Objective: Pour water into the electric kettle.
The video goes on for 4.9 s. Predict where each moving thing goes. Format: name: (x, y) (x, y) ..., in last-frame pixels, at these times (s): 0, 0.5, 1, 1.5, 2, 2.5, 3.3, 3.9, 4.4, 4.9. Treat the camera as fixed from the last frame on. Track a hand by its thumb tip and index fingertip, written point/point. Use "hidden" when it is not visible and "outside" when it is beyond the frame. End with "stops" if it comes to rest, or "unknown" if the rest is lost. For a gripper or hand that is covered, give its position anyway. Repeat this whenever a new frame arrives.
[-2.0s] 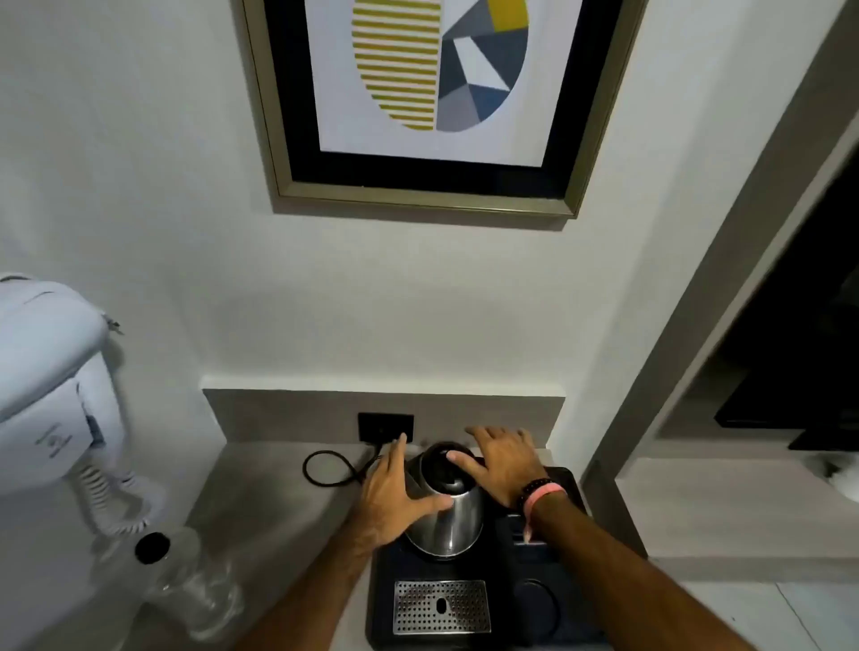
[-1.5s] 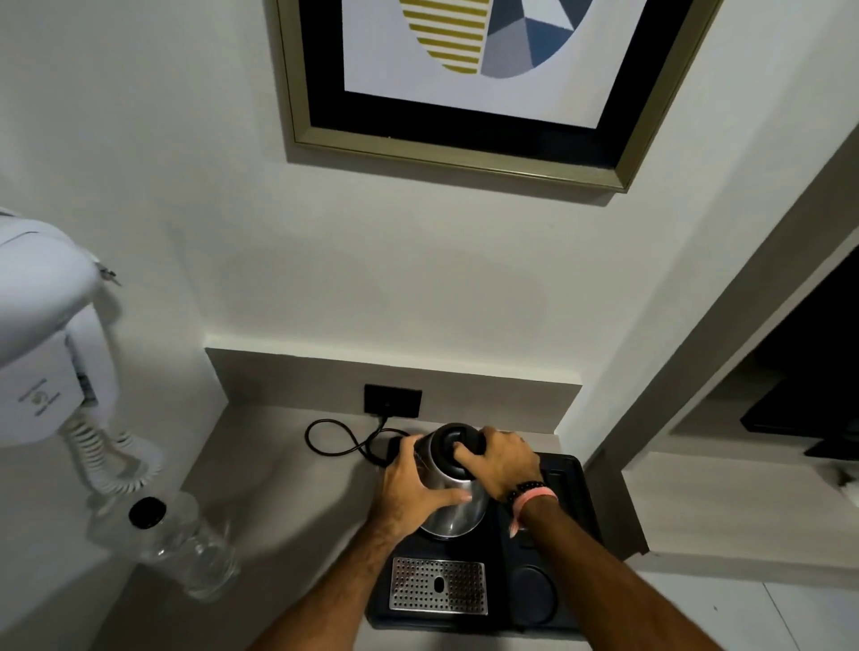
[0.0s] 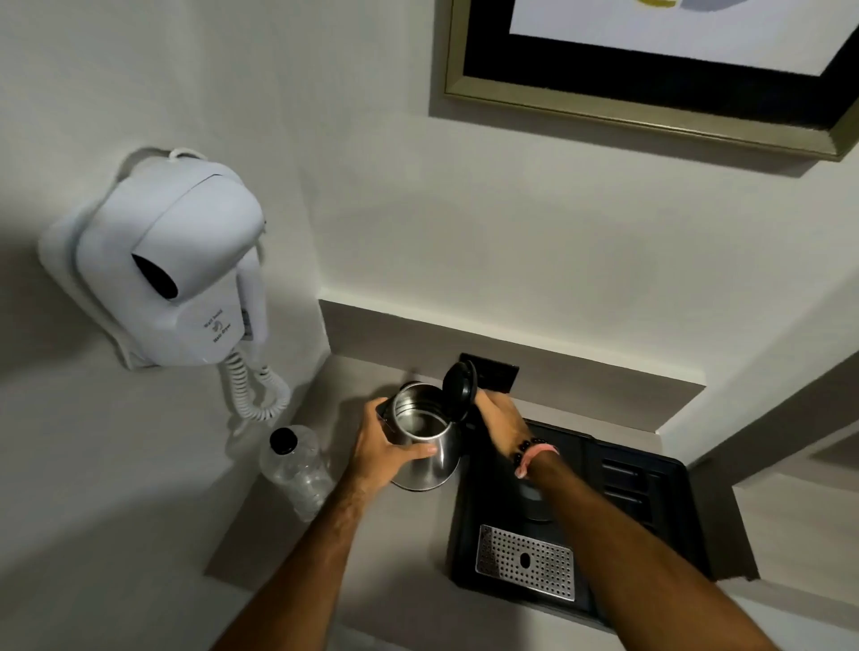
stainless steel electric kettle with black lid: (425, 439) (413, 450) stops
clear plastic water bottle: (298, 472) (298, 472) (305, 476) (301, 483) (296, 476) (296, 476) (323, 470) (328, 478) stops
small black bottle cap: (283, 440) (283, 440) (284, 437) (281, 439) (318, 461) (368, 543) stops
left hand: (439, 453)/(394, 407) (420, 474)/(370, 413) (288, 443)/(281, 418) (303, 444)/(281, 417) (331, 465)/(320, 454) (379, 552)/(366, 532) (358, 470)/(325, 418) (358, 493)/(351, 423) stops
right hand: (469, 385)/(456, 410) (450, 399)/(438, 418) (452, 404)/(459, 380) (452, 403)/(463, 384) (451, 403)/(463, 380) stops

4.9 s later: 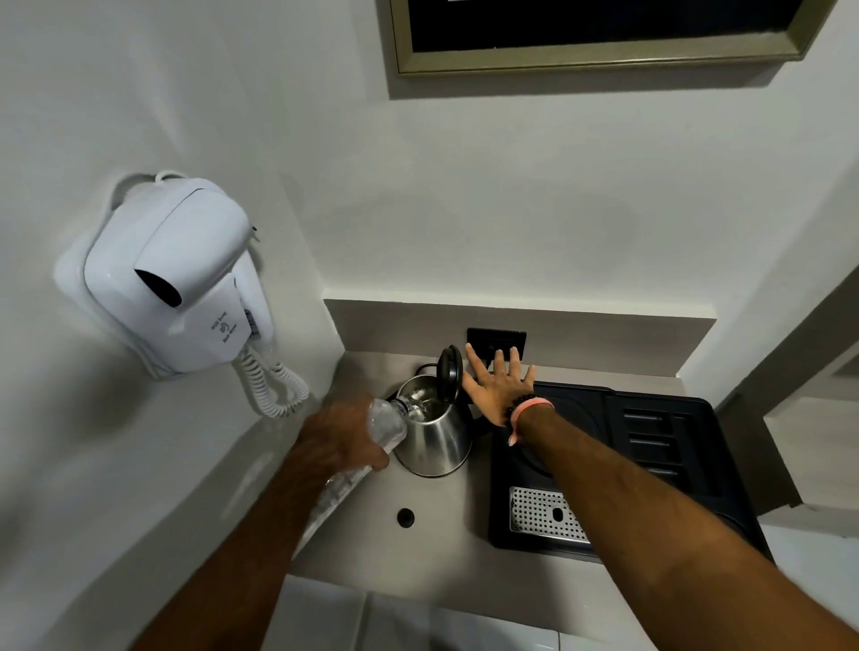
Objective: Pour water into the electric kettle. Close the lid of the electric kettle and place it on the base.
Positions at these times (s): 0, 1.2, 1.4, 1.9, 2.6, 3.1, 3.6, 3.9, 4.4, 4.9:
clear plastic water bottle: (357, 458) (337, 458) (338, 459) (339, 459) (339, 465) (343, 464) (342, 464) (331, 462) stops
small black bottle cap: (405, 517) (405, 517) (405, 517) (407, 517) (308, 430) stops
left hand: (387, 465)/(373, 407) (369, 449)/(304, 435) (377, 476)/(324, 458) (418, 512)/(403, 493) (319, 429)/(306, 422) (324, 426)/(318, 422) (318, 439)/(306, 417) (412, 421)/(380, 383) (437, 413)/(398, 377) (456, 430)/(395, 377)
right hand: (459, 373)/(471, 346) (462, 375)/(472, 348) (463, 376)/(472, 349) (463, 377)/(473, 350) (461, 379)/(470, 351) (462, 378)/(470, 350) (425, 379)/(458, 345) (433, 386)/(457, 352) (454, 396)/(471, 362) (465, 408)/(466, 392)

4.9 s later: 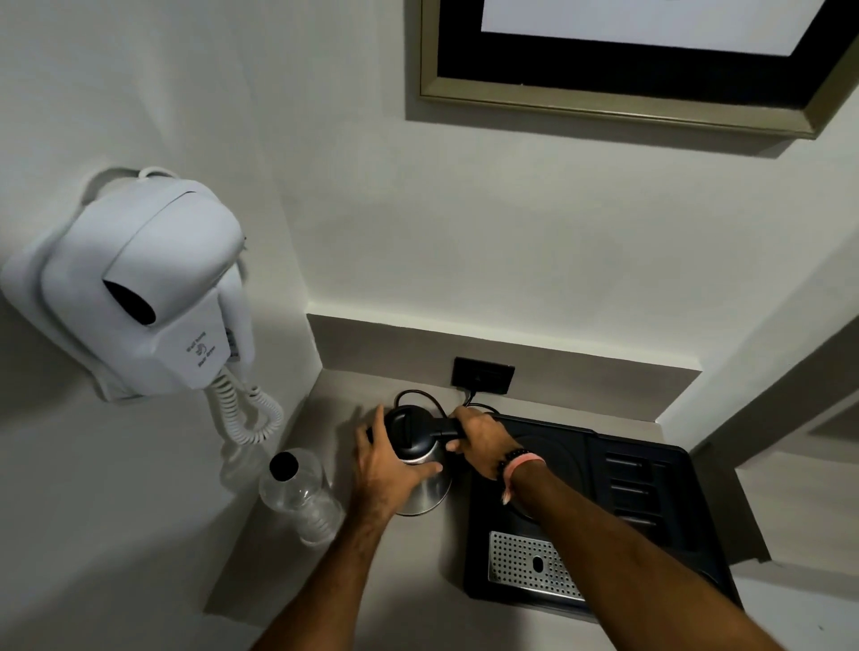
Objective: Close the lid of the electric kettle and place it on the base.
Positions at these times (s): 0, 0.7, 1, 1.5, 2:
stainless steel electric kettle with black lid: (417, 460) (527, 447) (574, 466) (579, 473) (577, 484)
left hand: (442, 470)/(380, 407) (556, 461)/(488, 372) (606, 480)/(537, 386) (613, 484)/(538, 398) (566, 456)/(511, 387)
right hand: (452, 445)/(453, 428) (563, 434)/(568, 420) (613, 455)/(615, 439) (625, 464)/(639, 429) (619, 490)/(644, 442)

